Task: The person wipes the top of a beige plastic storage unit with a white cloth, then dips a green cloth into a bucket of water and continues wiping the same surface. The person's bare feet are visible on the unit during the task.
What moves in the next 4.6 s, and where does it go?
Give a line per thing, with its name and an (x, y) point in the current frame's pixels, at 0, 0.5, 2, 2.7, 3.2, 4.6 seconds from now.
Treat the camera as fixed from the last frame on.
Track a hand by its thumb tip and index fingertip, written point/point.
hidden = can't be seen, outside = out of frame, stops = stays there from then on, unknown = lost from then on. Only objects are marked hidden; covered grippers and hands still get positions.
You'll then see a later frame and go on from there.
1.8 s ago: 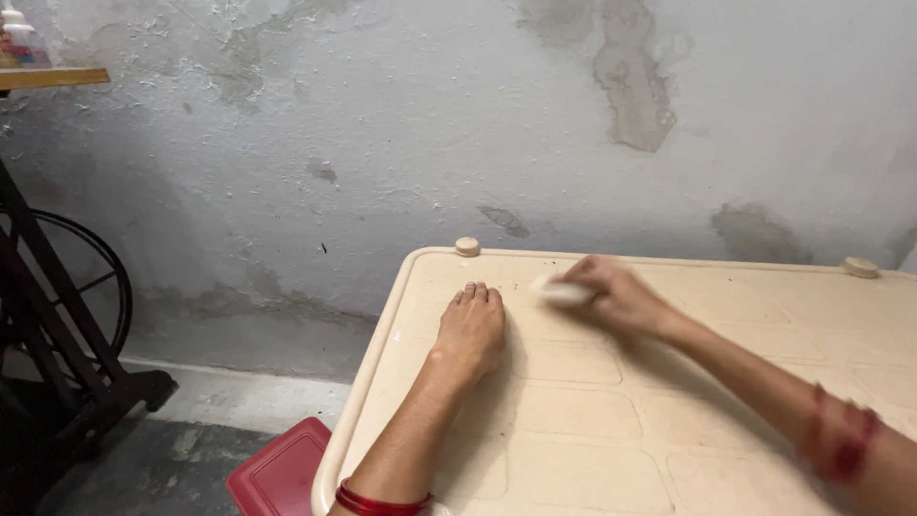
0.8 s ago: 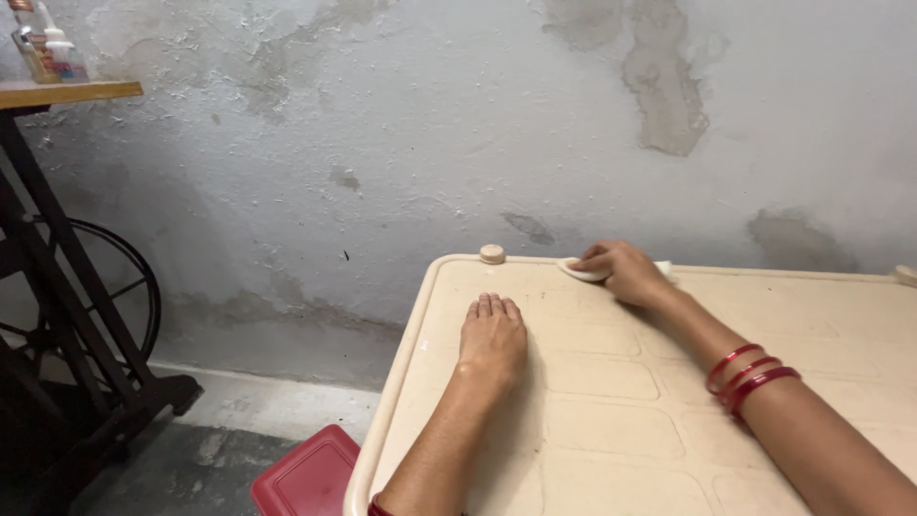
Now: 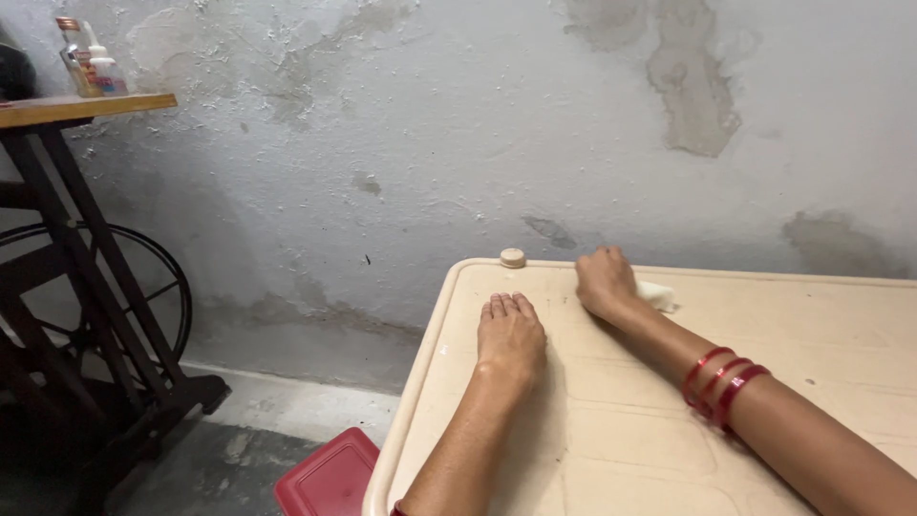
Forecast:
white cloth: (648, 294) (520, 258) (570, 369) (565, 341) (557, 380) (557, 309)
left hand: (532, 342)/(514, 291) (508, 323)/(474, 279) (483, 312)/(475, 282) (490, 321)/(483, 286) (491, 321)/(484, 287) (508, 326)/(496, 296)
right hand: (592, 282)/(589, 274) (509, 267)/(501, 255) (610, 372)/(548, 356) (583, 346)/(539, 329) (584, 374)/(526, 357) (571, 305)/(540, 302)

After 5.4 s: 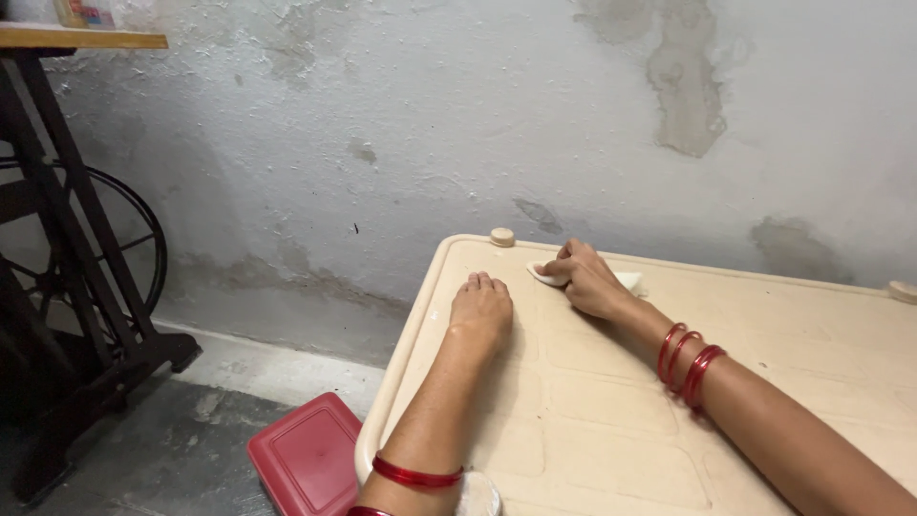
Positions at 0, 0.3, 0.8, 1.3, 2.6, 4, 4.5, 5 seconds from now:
white cloth: (562, 277) (556, 325) (572, 331) (527, 374) (318, 496) (436, 494) (498, 511) outside
left hand: (498, 309)/(493, 277) (498, 310)/(490, 283) (498, 312)/(491, 282) (480, 326)/(486, 293) (276, 485)/(257, 450) outside/(331, 495) outside/(458, 487) outside/(433, 502)
right hand: (553, 279)/(537, 275) (565, 321)/(531, 316) (581, 339)/(530, 326) (569, 388)/(501, 378) outside/(328, 481) outside outside outside

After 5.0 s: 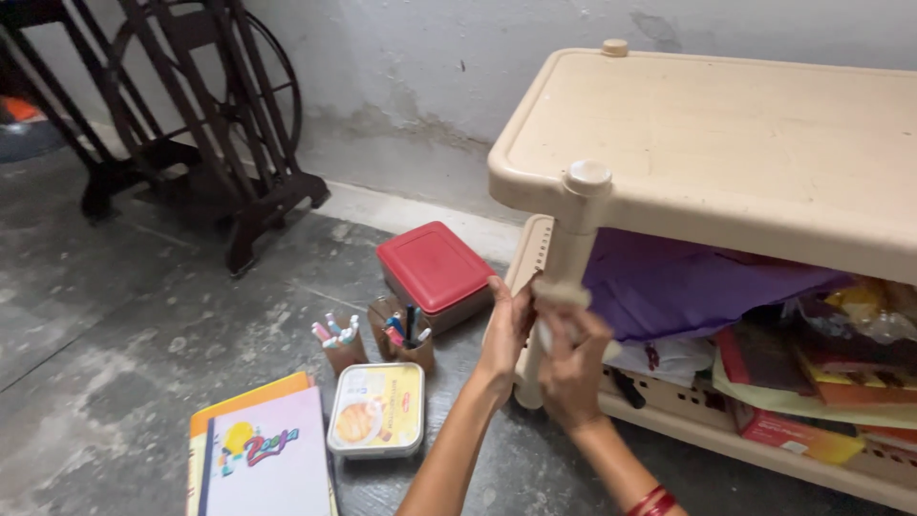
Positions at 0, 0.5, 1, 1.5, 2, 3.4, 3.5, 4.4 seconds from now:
white cloth: (565, 304) (509, 345) (465, 379) (465, 379) (465, 379) hidden hidden hidden
green patterned cloth: hidden hidden outside outside (506, 460) outside outside outside
small white plastic bucket: hidden hidden outside outside (519, 453) outside outside outside
left hand: (491, 279)/(538, 271) (484, 323)/(515, 326) outside/(82, 496) outside outside outside outside outside
right hand: (549, 332)/(544, 305) (506, 382)/(502, 353) (199, 487)/(182, 452) (142, 512)/(119, 488) (552, 478)/(544, 456) outside outside outside

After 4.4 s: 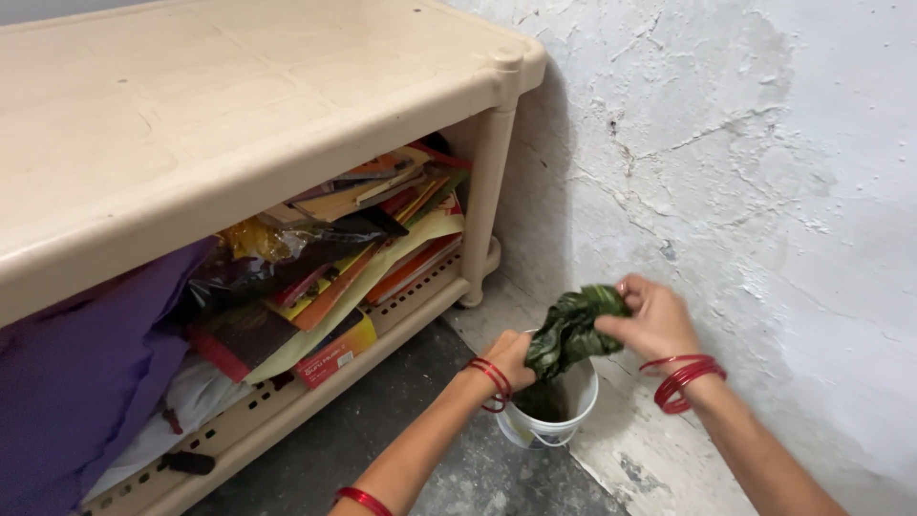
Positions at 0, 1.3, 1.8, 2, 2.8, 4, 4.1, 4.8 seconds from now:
green patterned cloth: (570, 334) (560, 350) (536, 350) (536, 358) (541, 368) (555, 336) (560, 357) (542, 340)
left hand: (535, 372)/(533, 345) (562, 373)/(540, 308) (575, 355)/(569, 346) (568, 376)/(564, 354) (544, 370)/(536, 350) (548, 381)/(547, 361) (549, 408)/(560, 375) (551, 361)/(538, 343)
right hand: (599, 327)/(607, 305) (574, 347)/(565, 318) (553, 404)/(562, 331) (588, 388)/(564, 331) (553, 353)/(544, 326) (575, 375)/(543, 349) (563, 372)/(535, 352) (560, 328)/(557, 316)

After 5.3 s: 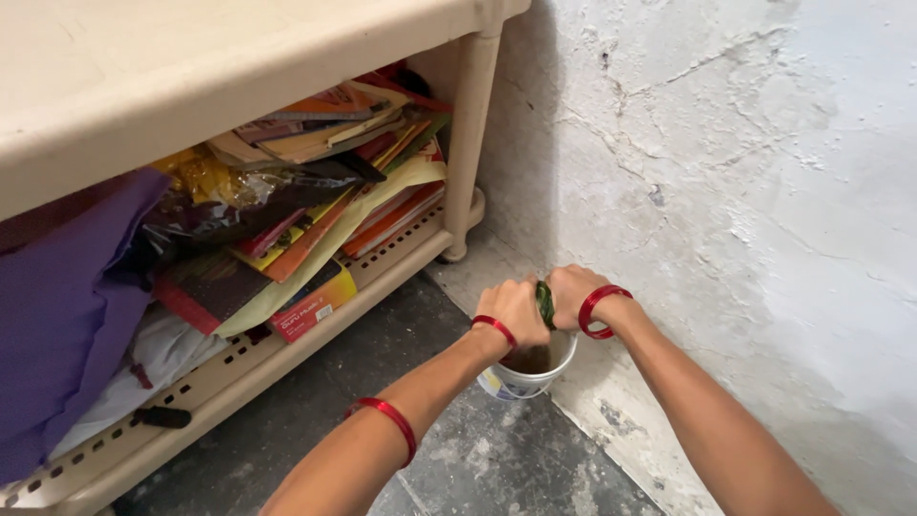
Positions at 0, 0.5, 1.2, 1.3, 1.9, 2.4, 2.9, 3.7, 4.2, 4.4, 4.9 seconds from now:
green patterned cloth: (545, 304) (557, 304) (558, 322) (558, 311) (542, 288) (548, 286) (544, 302) (536, 287) outside (213, 23) (273, 92)
left hand: (538, 324)/(532, 296) (544, 330)/(539, 283) (577, 363)/(547, 338) (573, 350)/(543, 319) (554, 316)/(535, 300) (550, 318)/(533, 308) (536, 322)/(522, 314) (546, 225)/(512, 179) outside outside outside
right hand: (564, 321)/(566, 312) (560, 343)/(562, 287) (563, 307)/(540, 277) (562, 303)/(548, 278) (561, 299)/(560, 285) (581, 315)/(567, 303) (558, 336)/(550, 320) (579, 282)/(555, 246) outside outside (173, 69)/(180, 10)

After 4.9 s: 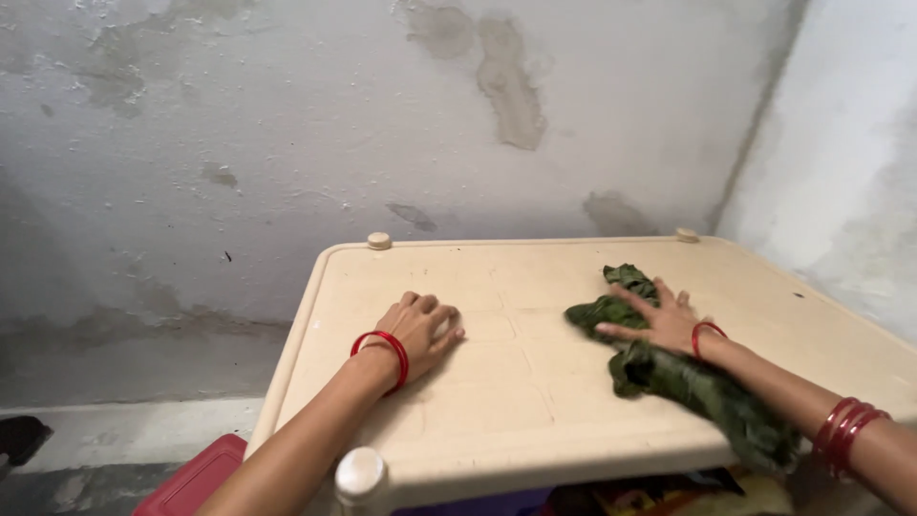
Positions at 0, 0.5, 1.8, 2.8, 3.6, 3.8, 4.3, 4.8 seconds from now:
green patterned cloth: (666, 361) (467, 317) (481, 293) (427, 332) (435, 275) (411, 265) (425, 277) (422, 284)
left hand: (462, 330)/(450, 318) (431, 302)/(419, 281) (395, 279)/(350, 257) (380, 259)/(341, 248) (337, 227)/(336, 251) (352, 231)/(330, 244) (362, 233)/(344, 249) (356, 233)/(338, 242)
right hand: (607, 327)/(615, 283) (429, 303)/(409, 280) (466, 261)/(450, 242) (384, 309)/(372, 280) (396, 229)/(382, 204) (376, 219)/(359, 204) (386, 233)/(373, 216) (394, 245)/(369, 236)

